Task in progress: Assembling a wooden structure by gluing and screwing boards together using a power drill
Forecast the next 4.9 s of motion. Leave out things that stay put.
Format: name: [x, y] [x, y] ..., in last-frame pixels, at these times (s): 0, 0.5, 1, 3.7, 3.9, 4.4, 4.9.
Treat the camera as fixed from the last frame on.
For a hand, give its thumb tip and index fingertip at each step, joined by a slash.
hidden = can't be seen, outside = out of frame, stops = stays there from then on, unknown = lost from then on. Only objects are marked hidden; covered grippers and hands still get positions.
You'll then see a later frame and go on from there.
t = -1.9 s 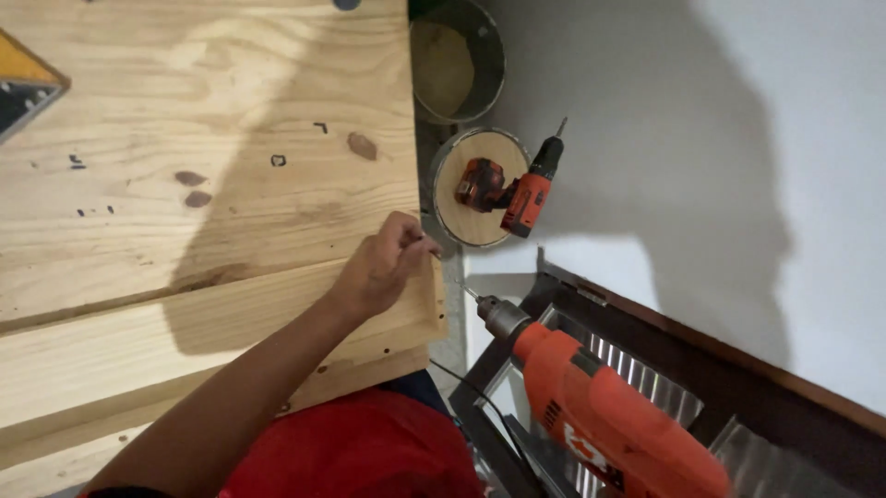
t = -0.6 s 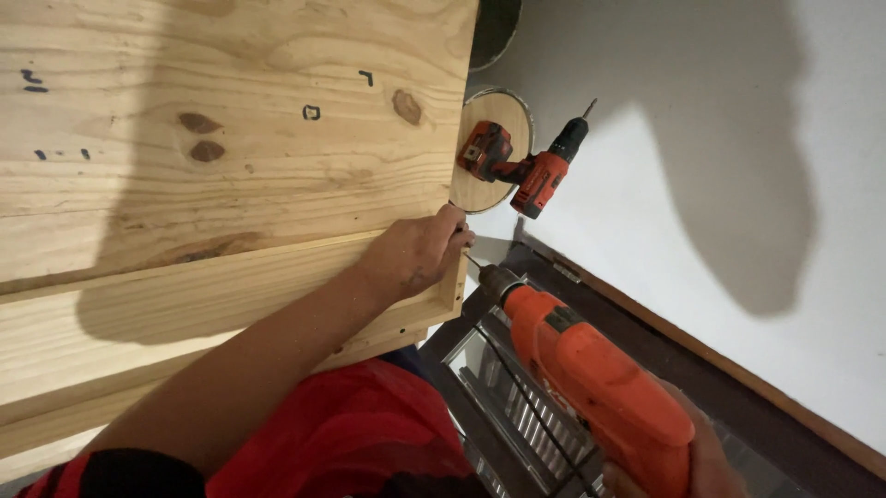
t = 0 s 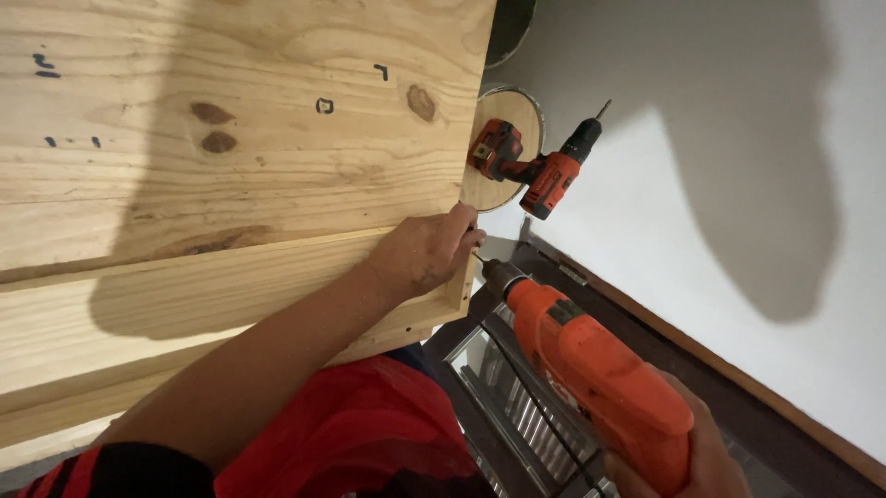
orange corded drill: [595, 371] [592, 357] [589, 359] hidden [586, 329] [522, 208] [503, 203]
black screw: hidden hidden hidden [462, 230] [470, 239] [470, 248] [493, 254]
left hand: [478, 238]/[465, 231] [477, 241]/[467, 233] [477, 242]/[467, 234] [481, 235]/[462, 223] [488, 243]/[472, 230] [478, 254]/[466, 249] [495, 260]/[492, 258]
right hand: [618, 453]/[652, 361] [610, 436]/[641, 349] [600, 436]/[632, 351] unknown

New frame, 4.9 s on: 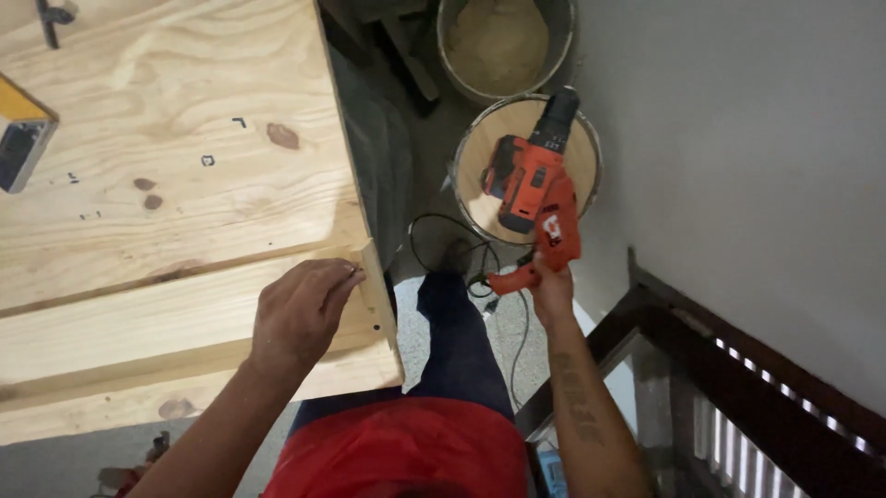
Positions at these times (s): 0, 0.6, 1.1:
orange and black cordless drill: [527, 177] [533, 164] [517, 396]
right hand: [539, 253]/[545, 247] [495, 167]/[537, 147] [470, 412]/[493, 395]

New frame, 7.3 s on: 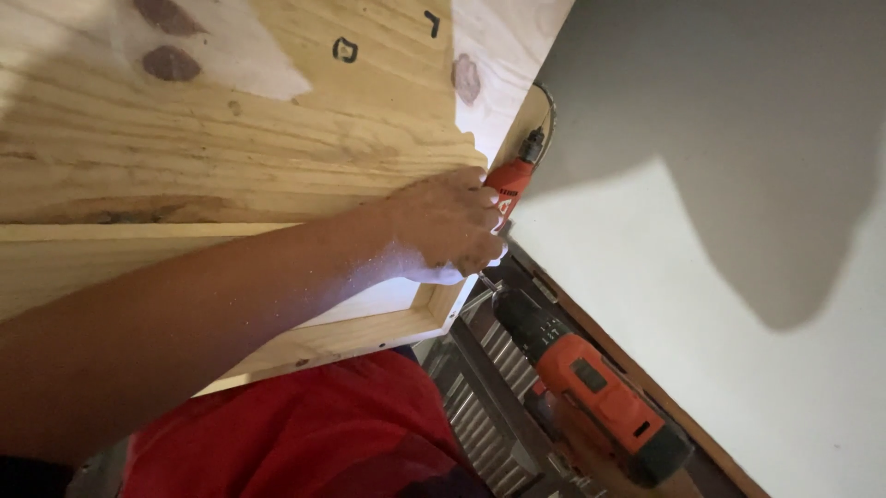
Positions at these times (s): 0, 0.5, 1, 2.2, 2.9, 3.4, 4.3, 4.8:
orange and black cordless drill: hidden hidden [568, 448] [612, 469] outside outside outside outside
left hand: [484, 262]/[473, 254] [487, 248]/[466, 242] [481, 267]/[510, 234] [362, 382]/[373, 345] [329, 367]/[356, 328] [346, 380]/[373, 338] [241, 456]/[224, 464] unknown

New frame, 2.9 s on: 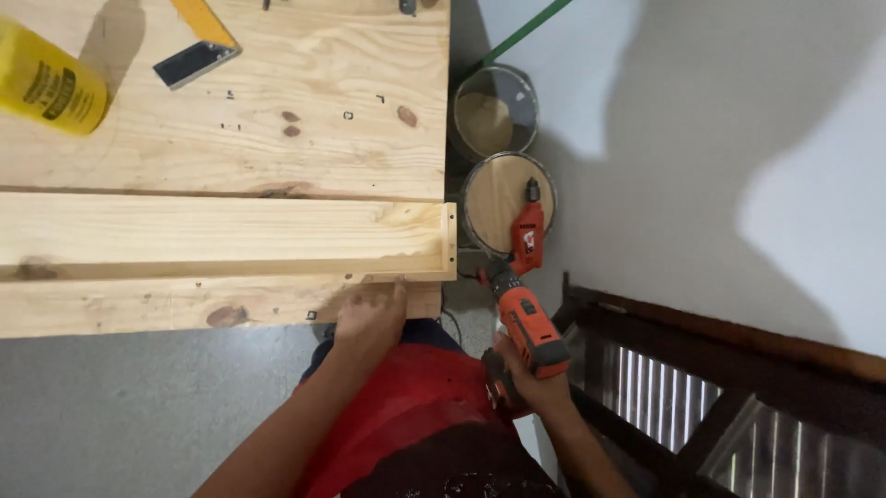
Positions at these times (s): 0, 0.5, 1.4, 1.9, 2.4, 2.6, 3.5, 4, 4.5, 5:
orange and black cordless drill: [525, 332] [477, 398] [541, 289] [413, 107] [319, 94] [308, 96] [184, 193] stops
left hand: [387, 315]/[399, 279] [397, 320]/[408, 279] [335, 402]/[325, 411] unknown
right hand: [499, 339]/[504, 340] [475, 384]/[488, 389] [500, 278]/[494, 288] [368, 127]/[378, 101] [301, 119]/[310, 94] [313, 128]/[321, 96] [201, 286]/[227, 265] [224, 279]/[238, 269] [195, 298]/[227, 273] [196, 299]/[226, 273]

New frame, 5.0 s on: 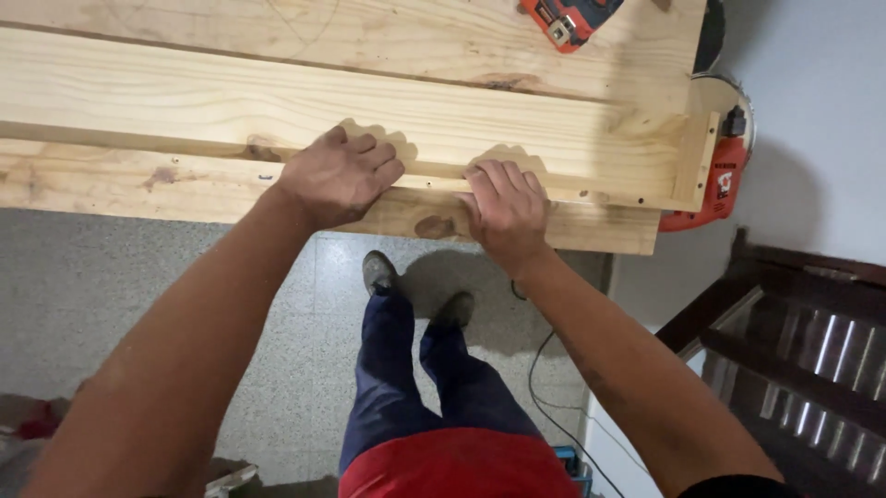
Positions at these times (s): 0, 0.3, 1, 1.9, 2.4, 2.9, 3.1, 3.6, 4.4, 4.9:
left hand: [383, 184]/[384, 170] [383, 180]/[385, 169] [384, 176]/[380, 173] [385, 180]/[391, 173] [380, 185]/[391, 175] [387, 184]/[393, 173] [387, 183]/[392, 174] [385, 183]/[389, 179] [387, 178]/[394, 174] [391, 188]/[408, 164]
right hand: [449, 200]/[463, 175] [450, 186]/[466, 170] [443, 189]/[465, 172] [451, 187]/[465, 175] [453, 187]/[464, 171] [446, 202]/[465, 164] [446, 210]/[464, 162] [463, 197]/[472, 166] outside outside

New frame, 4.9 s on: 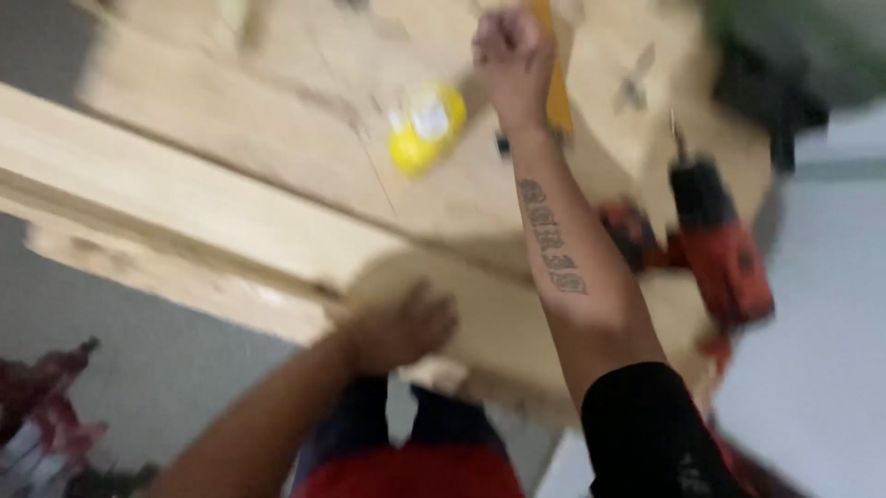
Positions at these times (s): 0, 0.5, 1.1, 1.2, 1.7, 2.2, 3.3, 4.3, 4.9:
orange and black cordless drill: [709, 256] [709, 256] hidden hidden hidden [659, 343] outside outside outside
black screw: [447, 189] [502, 382] [475, 382] [474, 381] [475, 381] [475, 381] [475, 381] [470, 384] [480, 374]
left hand: [437, 351]/[458, 333] [436, 355]/[447, 342] [443, 356]/[441, 346] [441, 354]/[440, 346] [442, 355]/[440, 347] [441, 357]/[444, 346] [429, 368]/[452, 339] [425, 353]/[456, 349] [436, 363]/[450, 348]
right hand: [489, 36]/[484, 38] [513, 382]/[514, 374] [474, 389]/[484, 384] [468, 389]/[486, 381] [618, 300]/[652, 309] [701, 329]/[704, 366] outside outside/[509, 468] outside/[525, 467]

